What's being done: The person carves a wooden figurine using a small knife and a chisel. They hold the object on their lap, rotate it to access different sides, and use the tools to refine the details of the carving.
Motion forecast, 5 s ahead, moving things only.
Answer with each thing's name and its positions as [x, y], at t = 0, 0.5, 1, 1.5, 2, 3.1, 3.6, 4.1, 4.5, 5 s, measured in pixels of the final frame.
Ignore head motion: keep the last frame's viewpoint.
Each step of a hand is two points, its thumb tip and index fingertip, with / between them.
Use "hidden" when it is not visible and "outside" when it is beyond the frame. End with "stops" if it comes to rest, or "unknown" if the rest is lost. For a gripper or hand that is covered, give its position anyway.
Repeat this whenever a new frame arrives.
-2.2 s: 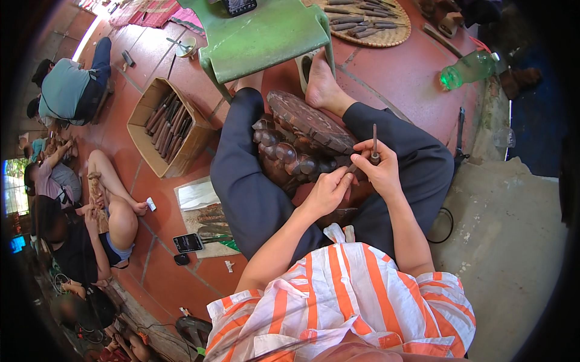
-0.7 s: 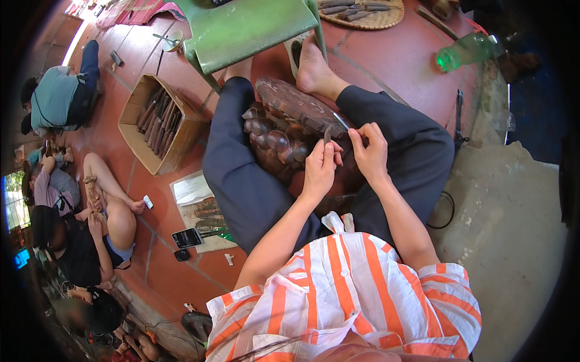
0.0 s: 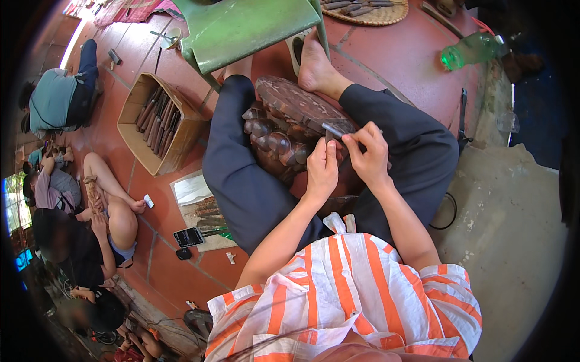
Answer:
wooden-handled chisel: [344, 138] [352, 127] [341, 142] [347, 124] [356, 120] [373, 133] [348, 142] [345, 140] [342, 144] [362, 121]
small flat metal knife: [328, 140] [328, 139] [328, 142] [330, 138] [329, 136] [348, 152] [327, 139] stops
left hand: [333, 141]/[339, 147] [333, 140]/[337, 146] [333, 141]/[336, 146] [334, 141]/[338, 147] [335, 140]/[341, 147] [350, 155]/[352, 164] [331, 144]/[337, 153] stops
right hand: [347, 135]/[355, 140] [352, 128]/[360, 134] [346, 138]/[356, 142] [349, 125]/[357, 130] [358, 119]/[364, 124] [350, 139]/[353, 129] [350, 140]/[355, 143] [347, 139]/[353, 143] [348, 139]/[355, 144] [361, 123]/[367, 127]

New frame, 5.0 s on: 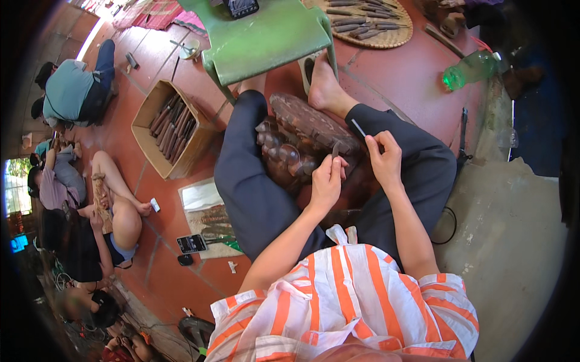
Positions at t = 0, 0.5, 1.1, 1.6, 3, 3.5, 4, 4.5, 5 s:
wooden-handled chisel: [366, 137] [380, 150] [379, 154] [364, 149] [349, 157] [349, 146] [350, 154] [345, 145] [348, 154]
small flat metal knife: [335, 153] [353, 169] [352, 173] [325, 150] [329, 150] stops
left hand: [338, 155]/[345, 164] [349, 168]/[361, 182] [349, 170]/[360, 185] [321, 152]/[323, 157] stops
right hand: [366, 139]/[371, 143] [357, 159]/[361, 155] [355, 166]/[357, 153] [365, 151]/[364, 155] [350, 157]/[356, 157] [350, 145]/[359, 148] [351, 155]/[358, 155] [346, 143]/[353, 147] [350, 154]/[357, 154]

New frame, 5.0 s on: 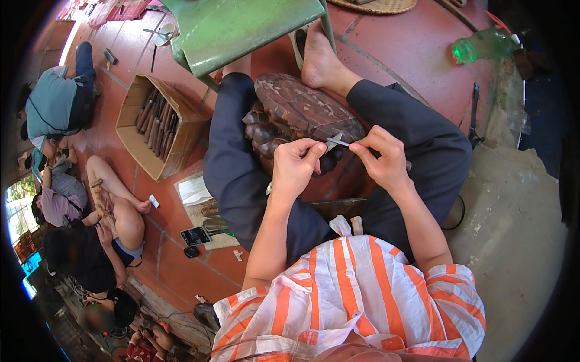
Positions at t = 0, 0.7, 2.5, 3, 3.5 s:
wooden-handled chisel: [351, 146] [349, 147] [343, 134] [348, 148] [357, 135]
right hand: [353, 145]/[361, 145] [353, 148]/[359, 145] [345, 133]/[355, 139] [351, 150]/[359, 149] [355, 137]/[362, 138]

